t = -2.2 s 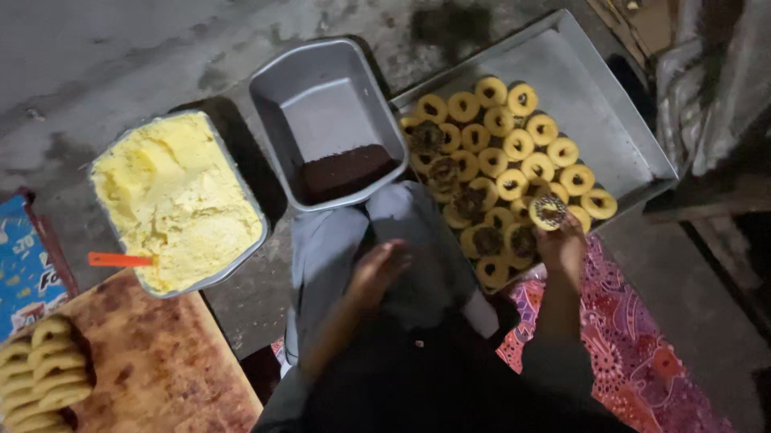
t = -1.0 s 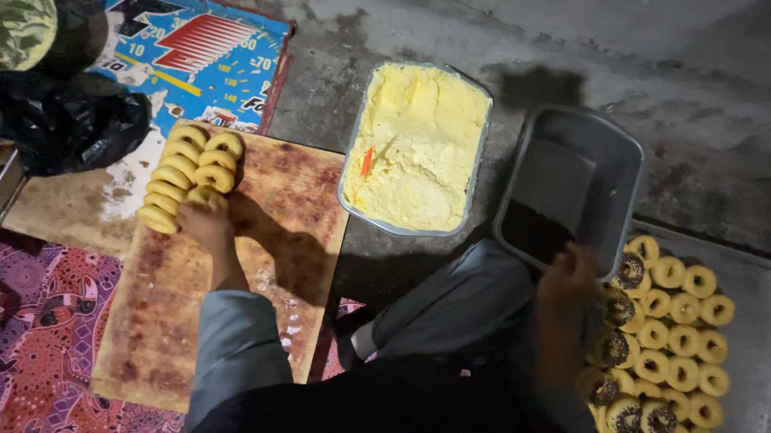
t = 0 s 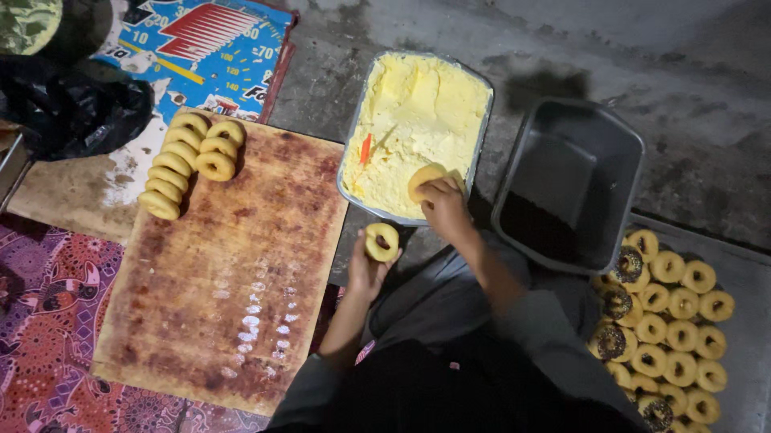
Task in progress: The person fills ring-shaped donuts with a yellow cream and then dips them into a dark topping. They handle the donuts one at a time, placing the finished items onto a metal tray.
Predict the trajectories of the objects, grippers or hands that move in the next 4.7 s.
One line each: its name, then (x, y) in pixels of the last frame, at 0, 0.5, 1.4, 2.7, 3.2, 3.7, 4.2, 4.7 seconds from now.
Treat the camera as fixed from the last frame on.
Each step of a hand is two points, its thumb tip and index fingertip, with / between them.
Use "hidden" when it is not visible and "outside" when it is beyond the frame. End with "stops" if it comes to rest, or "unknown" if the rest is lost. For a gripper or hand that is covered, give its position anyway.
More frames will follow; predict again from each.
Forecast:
ring donut: (428, 183) (427, 191) (398, 229) (565, 239) (588, 269) (640, 363) (626, 369) (626, 369)
ring donut: (382, 242) (387, 235) (388, 245) (526, 230) (538, 216) (571, 311) (586, 350) (696, 383)
left hand: (359, 232)/(379, 231) (367, 236)/(386, 226) (372, 239)/(387, 228) (530, 224)/(524, 214) (527, 212)/(525, 212) (548, 298)/(558, 304) (560, 338)/(566, 343) (542, 316)/(549, 323)
right hand: (425, 200)/(419, 188) (423, 209)/(417, 197) (406, 245)/(403, 229) (590, 249)/(580, 239) (600, 288)/(609, 279) (654, 380)/(651, 377) (586, 372)/(596, 360) (699, 394)/(709, 394)

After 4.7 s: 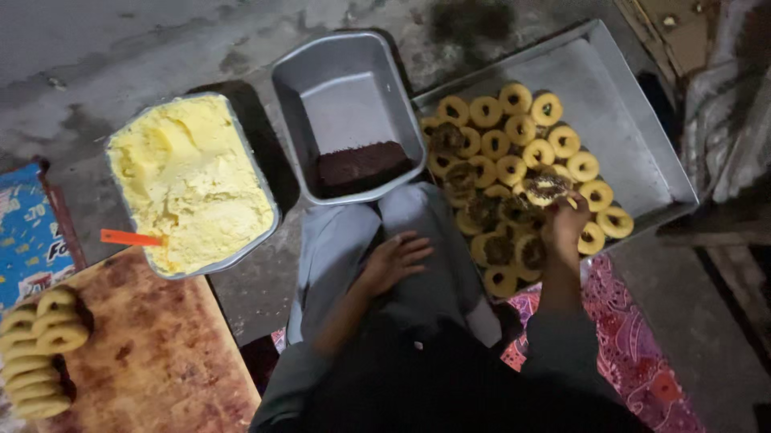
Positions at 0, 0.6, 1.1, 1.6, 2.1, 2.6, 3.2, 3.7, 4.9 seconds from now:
ring donut: (546, 188) hidden hidden hidden (541, 207) stops
ring donut: (42, 407) (42, 407) (18, 415) (180, 348) (233, 306) (202, 241) (196, 258) (201, 283) (375, 166)
ring donut: (37, 392) (37, 392) (8, 399) (173, 337) (219, 301) (211, 301) (216, 294) (210, 301) (323, 168)
left hand: (396, 236)/(416, 233) (170, 326)/(175, 321) (36, 375)/outside (178, 346)/(167, 358) (204, 305)/(207, 301) (187, 308)/(203, 290) (195, 307)/(211, 286) (191, 313)/(207, 287) (318, 166)/(325, 164)
right hand: (561, 192)/(567, 186) (494, 199)/(499, 190) (408, 172)/(403, 164) (270, 273)/(266, 264) (219, 328)/(203, 314) (198, 260)/(181, 254) (202, 282)/(188, 279) (211, 297)/(198, 293) (390, 162)/(384, 154)

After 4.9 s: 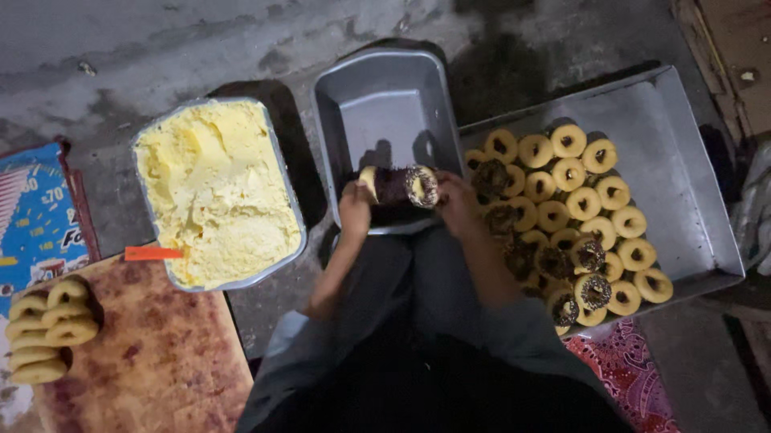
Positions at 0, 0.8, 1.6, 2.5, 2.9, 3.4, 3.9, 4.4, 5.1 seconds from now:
ring donut: (420, 186) (520, 192) (531, 228) stops
ring donut: (370, 184) (376, 201) (479, 248) (510, 211) (524, 196) stops
ring donut: (39, 372) (39, 372) (39, 372) (39, 372) (21, 375) (31, 363) (38, 364) (124, 353) (264, 334)
ring donut: (19, 353) (19, 353) (19, 353) (19, 353) (19, 353) hidden hidden hidden (258, 347)
ring donut: (71, 332) (71, 332) (71, 332) (71, 332) (71, 332) (80, 324) (101, 335) (123, 342) (155, 354)
ring donut: (55, 309) (55, 309) (55, 309) (55, 309) (55, 309) (67, 306) (95, 317) (183, 305) (179, 342)
ring donut: hidden hidden hidden hidden (12, 336) (41, 335) (70, 335) (98, 334) (97, 346)
ring donut: hidden hidden hidden hidden (8, 320) (44, 320) (78, 320) (112, 319) (109, 334)
ring donut: (14, 303) (14, 303) (14, 303) (14, 303) (14, 303) (18, 303) (47, 300) (136, 301) (126, 326)
ring donut: (52, 289) (52, 289) (52, 289) (52, 289) (52, 289) (56, 288) (89, 298) (153, 289) (145, 311)
left hand: (365, 181)/(371, 178) (362, 202)/(371, 197) (463, 246)/(478, 244) (161, 383)/(166, 378) (41, 329)/outside (47, 291)/(8, 306) (80, 294)/(37, 300) (180, 304)/(152, 297) (233, 347)/(258, 323)
right hand: (440, 187)/(434, 177) (545, 197)/(542, 195) (511, 253)/(504, 236) (526, 204)/(527, 202) (437, 206)/(438, 208) (459, 224)/(455, 221) (455, 233)/(454, 226) (450, 236)/(448, 228) (262, 369)/(247, 359)

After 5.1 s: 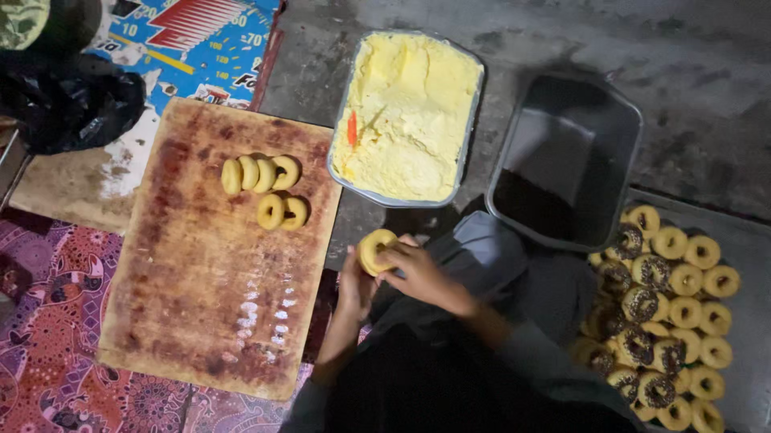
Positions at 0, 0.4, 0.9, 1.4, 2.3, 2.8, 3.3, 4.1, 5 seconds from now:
ring donut: (379, 250) (387, 177) (392, 183) (382, 194) (536, 191) (558, 216) (666, 243) (653, 234) (653, 234)
ring donut: (371, 257) (356, 228) (368, 225) (364, 226) (465, 221) (514, 196) (514, 191) (607, 299) (668, 311)
left hand: (350, 245)/(375, 239) (326, 221)/(351, 214) (341, 224)/(359, 214) (344, 228)/(360, 217) (454, 213)/(468, 210) (519, 197)/(513, 192) (505, 186)/(511, 190) (590, 282)/(591, 288) (277, 228)/(282, 225)
right hand: (380, 275)/(378, 259) (384, 198)/(376, 188) (388, 203)/(382, 195) (378, 219)/(373, 210) (540, 196)/(538, 186) (583, 226)/(582, 213) (677, 254)/(692, 252) (631, 312)/(623, 297) (646, 302)/(648, 295)

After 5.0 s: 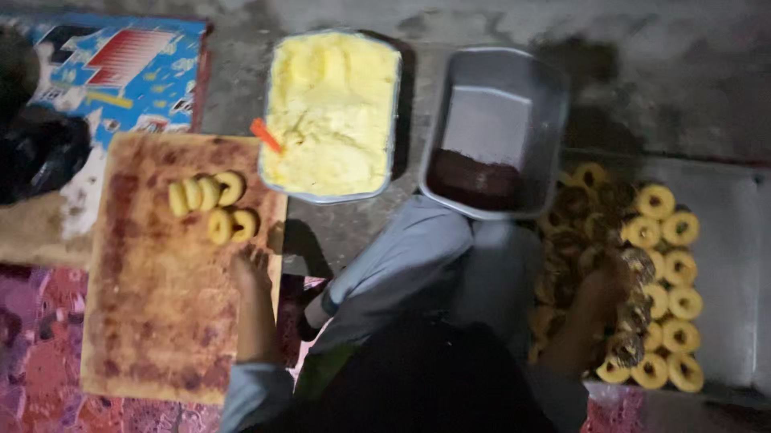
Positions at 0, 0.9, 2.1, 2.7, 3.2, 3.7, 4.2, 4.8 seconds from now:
ring donut: (219, 226) (220, 221) (383, 253) (321, 228) (298, 228) (299, 226) (329, 224) (379, 217)
ring donut: (243, 225) (239, 214) (362, 277) (325, 259) (304, 241) (300, 238) (302, 236) (340, 226)
left hand: (242, 245)/(247, 241) (252, 220)/(234, 215) (357, 246)/(373, 247) (313, 236)/(321, 234) (288, 228)/(312, 219) (285, 227)/(307, 215) (289, 236)/(308, 222) (322, 229)/(339, 217)
right hand: (611, 261)/(613, 254) (516, 192)/(525, 188) (410, 259)/(403, 244) (320, 246)/(316, 224) (310, 240)/(297, 227) (313, 234)/(297, 222) (331, 247)/(313, 233) (375, 236)/(364, 216)

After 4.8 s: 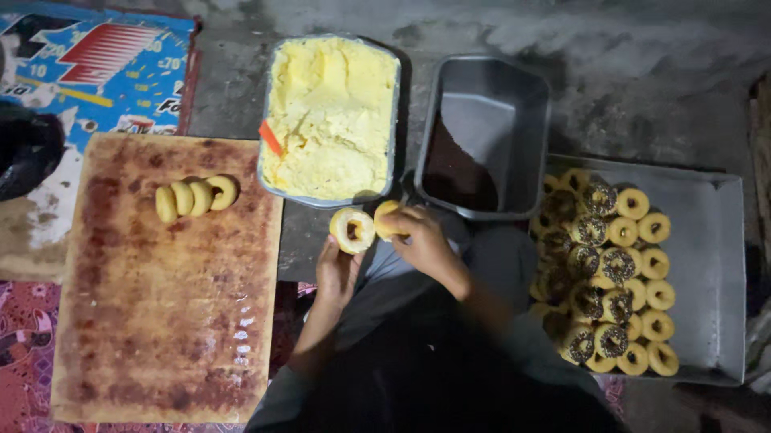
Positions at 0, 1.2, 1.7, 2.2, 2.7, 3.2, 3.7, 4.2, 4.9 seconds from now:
ring donut: (390, 220) (521, 214) (676, 328) (654, 310) stops
ring donut: (352, 230) (497, 177) (544, 211) (601, 305) (695, 311) (658, 324) (616, 337) stops
ring donut: (166, 203) (166, 203) (166, 203) (166, 203) (166, 203) (166, 203) (167, 201) (326, 262) (327, 244)
ring donut: (182, 198) (182, 198) (182, 198) (182, 198) (182, 198) (182, 198) (182, 197) (344, 258) (336, 182)
left hand: (330, 234)/(345, 222) (455, 174)/(465, 174) (484, 202)/(495, 199) (557, 315)/(564, 302) (521, 270)/(527, 273) (216, 265)/(222, 262) (192, 199)/(163, 196) (334, 274)/(311, 266) (295, 235)/(317, 230)
right hand: (388, 239)/(378, 219) (531, 229)/(538, 215) (688, 342)/(685, 335) (632, 332)/(623, 321) (655, 312)/(669, 308) (611, 276)/(624, 278) (543, 213)/(554, 213) (344, 260)/(343, 253) (332, 196)/(320, 189)

